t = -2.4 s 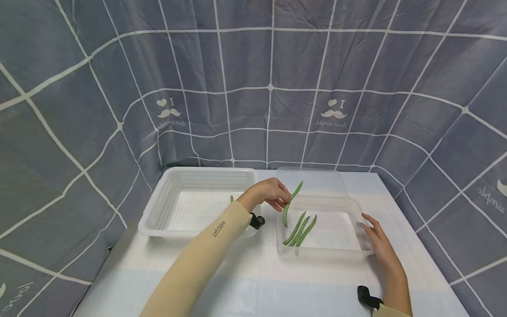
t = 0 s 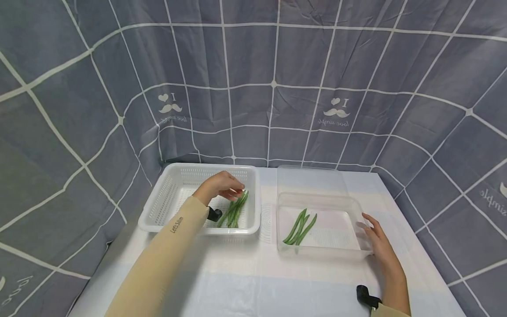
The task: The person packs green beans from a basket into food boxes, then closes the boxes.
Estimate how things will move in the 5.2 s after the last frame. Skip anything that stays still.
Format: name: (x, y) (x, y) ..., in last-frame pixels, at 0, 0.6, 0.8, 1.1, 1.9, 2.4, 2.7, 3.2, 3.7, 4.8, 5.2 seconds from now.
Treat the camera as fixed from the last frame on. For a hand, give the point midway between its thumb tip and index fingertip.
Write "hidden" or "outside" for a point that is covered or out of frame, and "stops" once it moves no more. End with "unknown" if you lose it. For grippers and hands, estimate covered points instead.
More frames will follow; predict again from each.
green bean: (231, 209) (231, 209) (231, 209) (231, 209) (235, 208) (235, 205) (237, 192) (262, 188) (293, 195) (311, 217) (310, 223)
left hand: (241, 189) (225, 201) (226, 202) (227, 204) (233, 208) (235, 203) (239, 187) (268, 179) (300, 188) (313, 212) (309, 221)

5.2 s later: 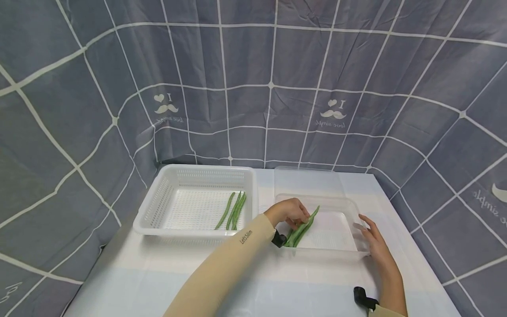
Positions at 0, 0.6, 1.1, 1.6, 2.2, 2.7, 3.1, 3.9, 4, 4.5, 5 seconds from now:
green bean: (307, 225) (316, 239) stops
green bean: (227, 211) (227, 211) (227, 211) (227, 211) (227, 211) (231, 212) (234, 211) (238, 211) (238, 211) (238, 210) (239, 207)
left hand: (306, 222) (306, 219) (278, 195) (227, 195) (224, 204) (229, 208) (233, 208) (235, 210) stops

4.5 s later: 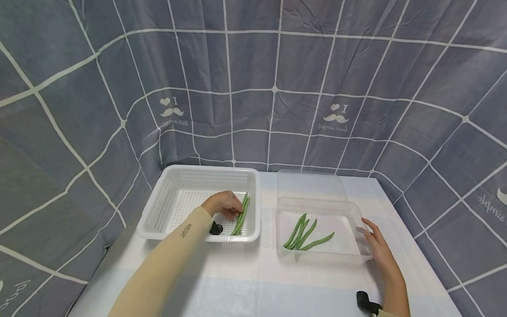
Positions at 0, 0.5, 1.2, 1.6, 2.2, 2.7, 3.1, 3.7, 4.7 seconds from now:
green bean: (242, 212) (243, 209) (240, 200) (249, 193) (289, 207) (302, 216) (302, 222) (312, 234) (312, 234)
left hand: (240, 213) (240, 212) (242, 197) (252, 188) (290, 201) (301, 215) (300, 220) (284, 201) (241, 202)

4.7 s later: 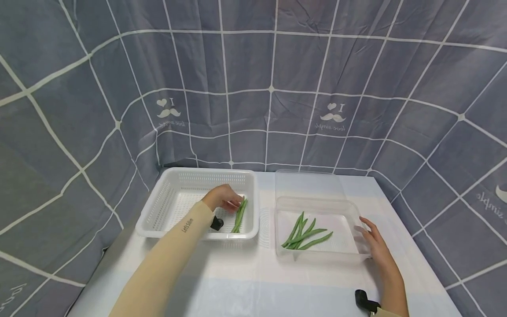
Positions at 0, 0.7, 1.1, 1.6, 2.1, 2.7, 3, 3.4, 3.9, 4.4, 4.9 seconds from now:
green bean: (239, 215) (241, 213) (243, 210) (243, 208) (239, 206) (242, 193) (252, 194) (275, 196) (291, 206) (300, 215) (300, 220)
left hand: (238, 203) (240, 207) (240, 208) (241, 208) (238, 202) (243, 189) (253, 187) (276, 189) (293, 199) (301, 209) (300, 217)

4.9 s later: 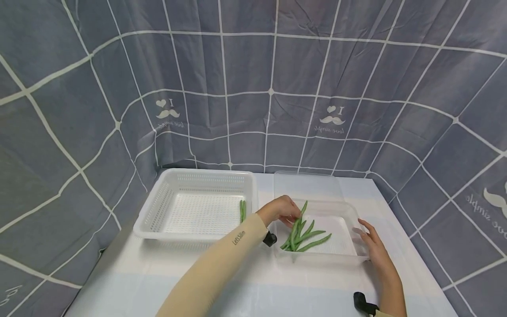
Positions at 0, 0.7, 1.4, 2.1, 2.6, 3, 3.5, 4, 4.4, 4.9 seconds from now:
green bean: (245, 210) (245, 210) (245, 210) (245, 210) (245, 210) (245, 214) (242, 209) (240, 204) (246, 200) (261, 202)
left hand: (298, 219) (296, 212) (245, 179) (231, 202) (238, 211) (240, 212) (240, 208) (242, 201) (250, 194) (265, 194)

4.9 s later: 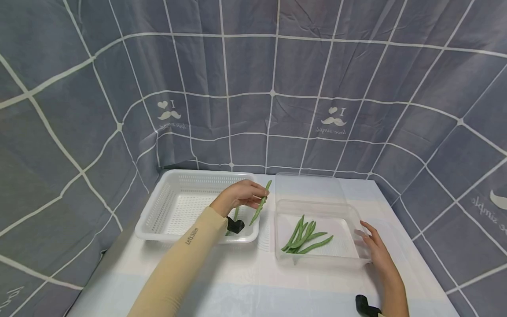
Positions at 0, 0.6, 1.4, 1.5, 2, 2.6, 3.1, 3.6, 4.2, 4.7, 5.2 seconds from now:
green bean: (261, 203) (288, 213) (295, 223) (295, 224) (295, 236) stops
green bean: (236, 215) (236, 215) (236, 215) (236, 215) (236, 215) (236, 215) (236, 215) (236, 215) (247, 219) (253, 220) (262, 222)
left hand: (266, 195) (292, 205) (297, 215) (298, 216) (297, 216) (274, 194) (240, 197) (235, 208) (237, 212) (242, 214) (248, 213)

